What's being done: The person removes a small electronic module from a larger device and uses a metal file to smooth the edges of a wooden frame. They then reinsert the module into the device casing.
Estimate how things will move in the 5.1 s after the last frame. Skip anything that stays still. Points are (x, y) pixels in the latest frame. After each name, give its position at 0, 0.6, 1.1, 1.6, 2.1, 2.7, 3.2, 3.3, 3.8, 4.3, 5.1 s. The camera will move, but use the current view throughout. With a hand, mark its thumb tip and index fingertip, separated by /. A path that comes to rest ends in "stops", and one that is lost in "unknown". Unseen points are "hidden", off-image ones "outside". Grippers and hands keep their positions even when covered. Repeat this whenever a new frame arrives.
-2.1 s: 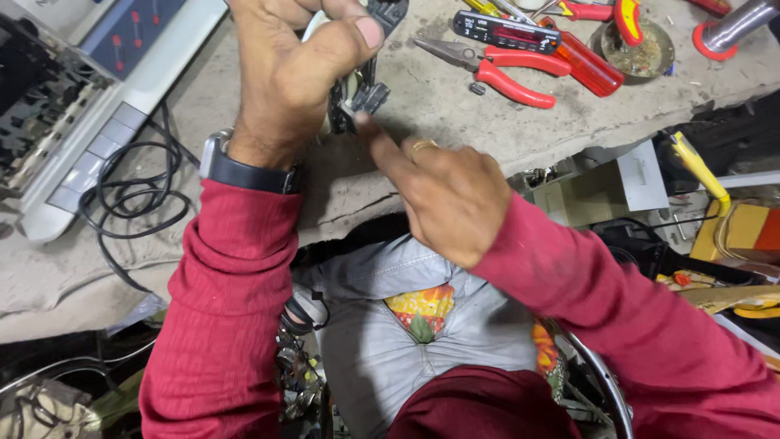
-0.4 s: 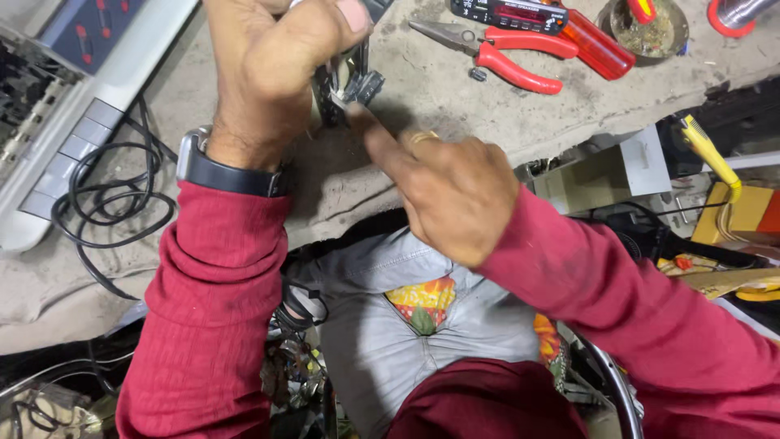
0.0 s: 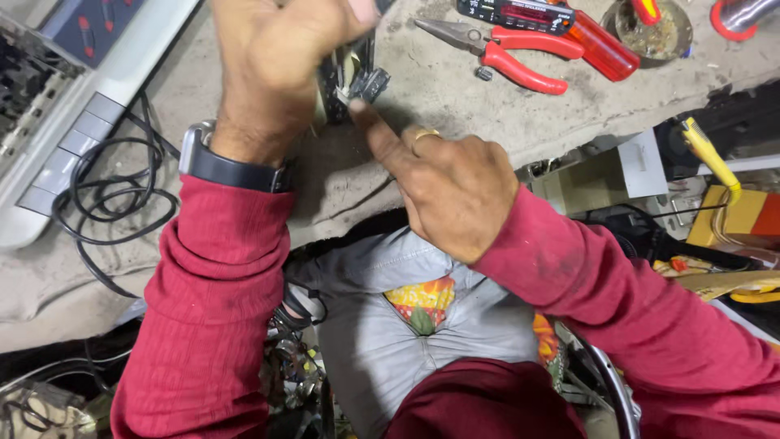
white and blue plastic cassette door: (347, 63) (316, 49) (316, 38) (307, 12) hidden hidden hidden hidden hidden outside (265, 25)
flat metal file: (345, 98) (347, 114) (374, 120) (380, 107) (499, 92) (438, 48) (406, 41) (413, 41) (384, 53) (610, 60) (423, 128)
left hand: (353, 3)/(346, 19) outside outside outside (438, 27)/outside outside outside outside outside outside outside
right hand: (425, 179)/(372, 113) (429, 193)/(385, 128) (455, 202)/(434, 132) (494, 192)/(446, 113) (551, 129)/(565, 118) (463, 73)/(472, 68) (468, 72)/(493, 61) (447, 67)/(471, 55) (416, 64)/(444, 55) (680, 148)/(676, 160) (538, 228)/(519, 161)

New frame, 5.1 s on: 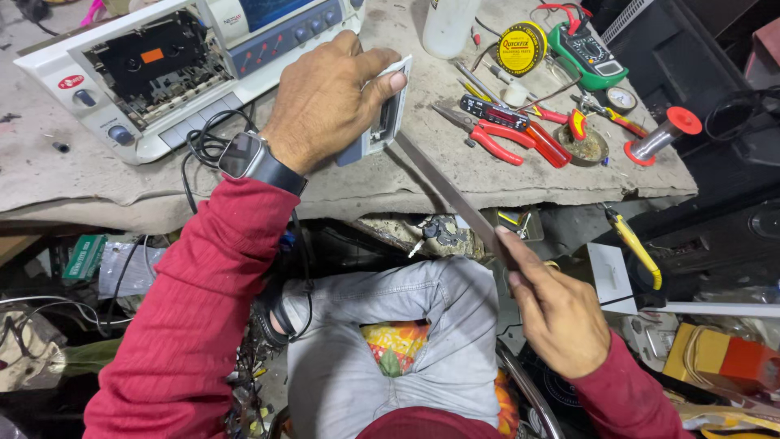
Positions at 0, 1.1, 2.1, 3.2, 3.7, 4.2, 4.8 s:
white and blue plastic cassette door: (380, 116) (410, 144) hidden hidden hidden hidden hidden
flat metal file: (448, 195) (418, 161) hidden hidden hidden hidden (413, 125)
left hand: (401, 78)/(391, 60) (436, 105)/(418, 92) unknown
right hand: (515, 281)/(506, 228) (459, 223)/(433, 162) (466, 214)/(462, 196) (472, 240)/(454, 202) (472, 240)/(464, 216) (475, 257)/(462, 218) (485, 252)/(483, 234)

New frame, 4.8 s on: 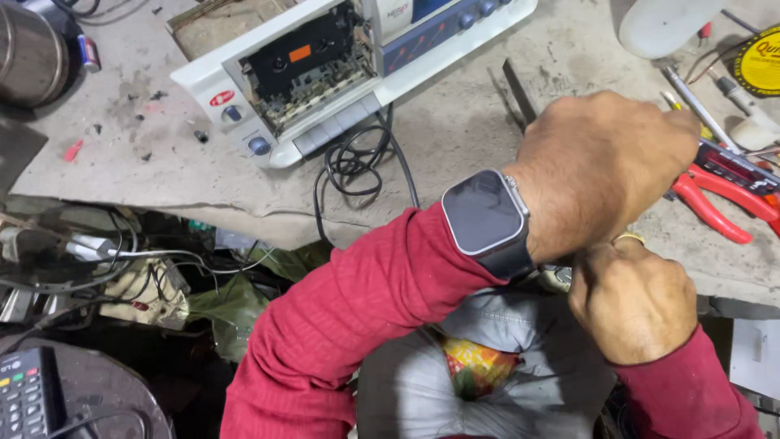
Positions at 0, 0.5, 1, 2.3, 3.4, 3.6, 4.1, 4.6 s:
white and blue plastic cassette door: hidden hidden (559, 160) (515, 167) (527, 150) (512, 129) (532, 146) (453, 114)
flat metal file: (524, 104) (585, 199) (652, 302) (574, 247) (665, 243) (606, 134) (537, 163) (537, 163)
red-handled needle-nose pliers: (701, 189) (701, 189) (701, 189) (701, 189) (701, 189) (701, 189) (665, 165) (612, 136)
left hand: (669, 157)/(677, 139) (647, 127)/(664, 125) (578, 135)/(571, 100) (588, 94)/(552, 107) (594, 87)/(563, 53) (547, 86)/(495, 29) (495, 159)/(507, 118) (456, 116)/(467, 104)
right hand: (595, 270)/(597, 248) (632, 319)/(631, 249) (681, 428)/(710, 368) (629, 355)/(626, 289) (669, 340)/(685, 282) (622, 214)/(633, 158) (619, 176)/(636, 149) (603, 155)/(631, 149)

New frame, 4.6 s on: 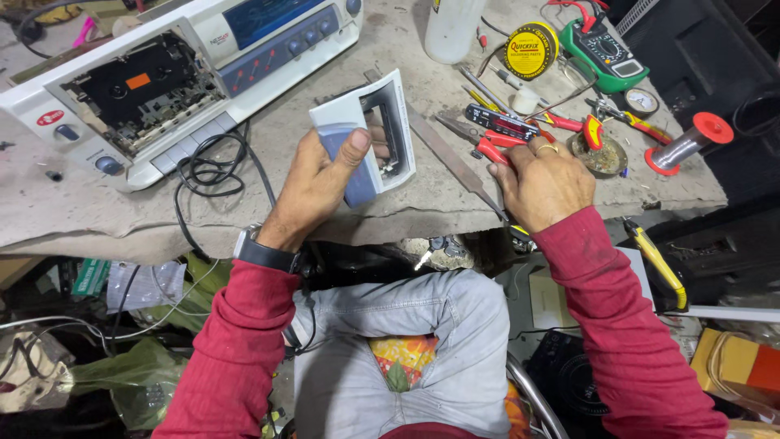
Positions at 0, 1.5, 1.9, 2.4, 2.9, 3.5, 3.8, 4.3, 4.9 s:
white and blue plastic cassette door: (366, 137) (409, 137) (411, 138) (402, 140) (396, 145) (388, 150) (378, 147) (347, 143) (334, 149)
red-handled needle-nose pliers: (485, 143) (436, 161) (431, 158) (435, 159) (458, 198) (559, 298) (593, 279) (537, 183) (503, 163)
left hand: (366, 136)/(378, 129) (389, 138)/(391, 141) (392, 143)/(397, 138) (392, 146)/(405, 137) (383, 124)/(386, 149) (387, 149)/(386, 146) (380, 149)/(383, 144) (350, 150)/(327, 116) (304, 122)/(269, 81)
right hand: (494, 166)/(514, 160) (469, 155)/(480, 148) (462, 152)/(473, 143) (463, 149)/(483, 136) (474, 201)/(487, 199) (552, 322)/(556, 303) (570, 302)/(576, 291) (527, 182)/(556, 177) (491, 164)/(510, 151)

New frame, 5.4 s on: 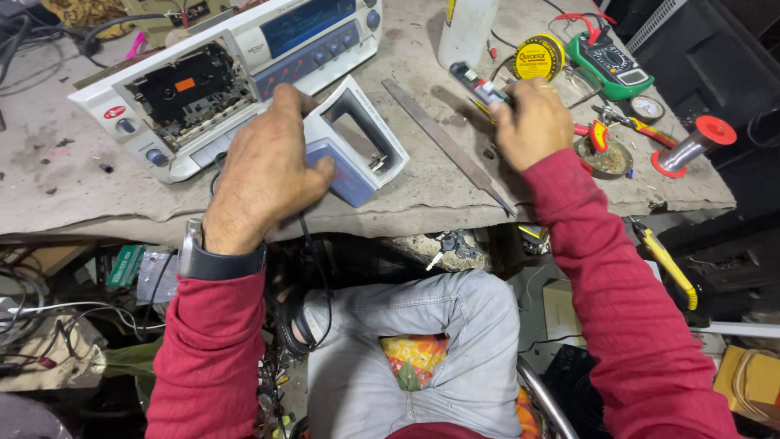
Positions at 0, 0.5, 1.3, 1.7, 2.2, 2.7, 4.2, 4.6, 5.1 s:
white and blue plastic cassette door: (353, 141) (394, 170) (406, 168) (408, 166) (411, 165) (409, 167) (413, 163) (396, 167) (393, 155)
red-handled needle-nose pliers: (534, 174) (557, 182) stops
small black MP3 player module: (480, 88) (437, 166) (418, 171) (406, 170) (403, 165) (398, 171) (410, 156) (531, 139) (543, 103)
left hand: (324, 162)/(298, 94) (372, 171)/(348, 139) (386, 194)/(384, 163) (394, 210)/(389, 165) (407, 235)/(400, 160) (403, 229)/(397, 159) (392, 218)/(390, 164) (370, 175)/(380, 157) (396, 112)/(373, 126)
right hand: (494, 106)/(509, 97) (490, 152)/(480, 155) (455, 167)/(454, 152) (457, 163)/(458, 147) (419, 204)/(461, 140) (409, 215)/(448, 144) (417, 202)/(408, 171) (541, 171)/(552, 140) (545, 121)/(549, 95)

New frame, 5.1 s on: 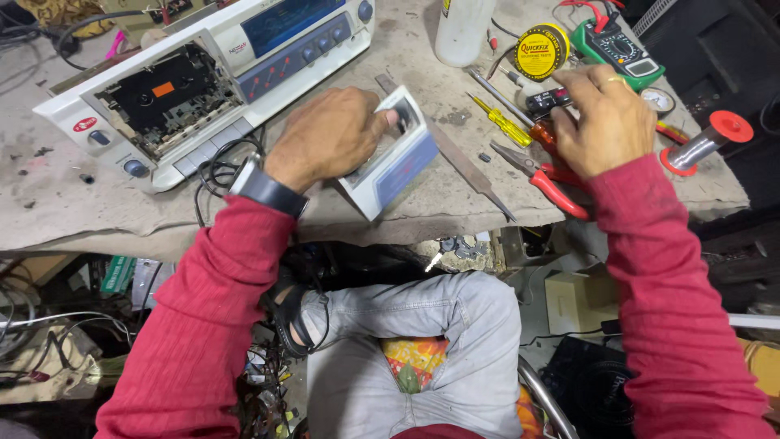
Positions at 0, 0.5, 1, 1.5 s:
white and blue plastic cassette door: (390, 154) (413, 137) (427, 130) (432, 130)
flat metal file: (453, 155) (460, 156) (534, 178) (510, 234)
small black MP3 player module: (551, 101) (572, 105) stops
left hand: (393, 109)/(369, 122) (385, 161)/(375, 147) (392, 176)/(385, 137) (429, 90)/(406, 79)
right hand: (552, 117)/(556, 90) (473, 182)/(497, 175) (552, 265)/(566, 259) (549, 311)/(545, 287)

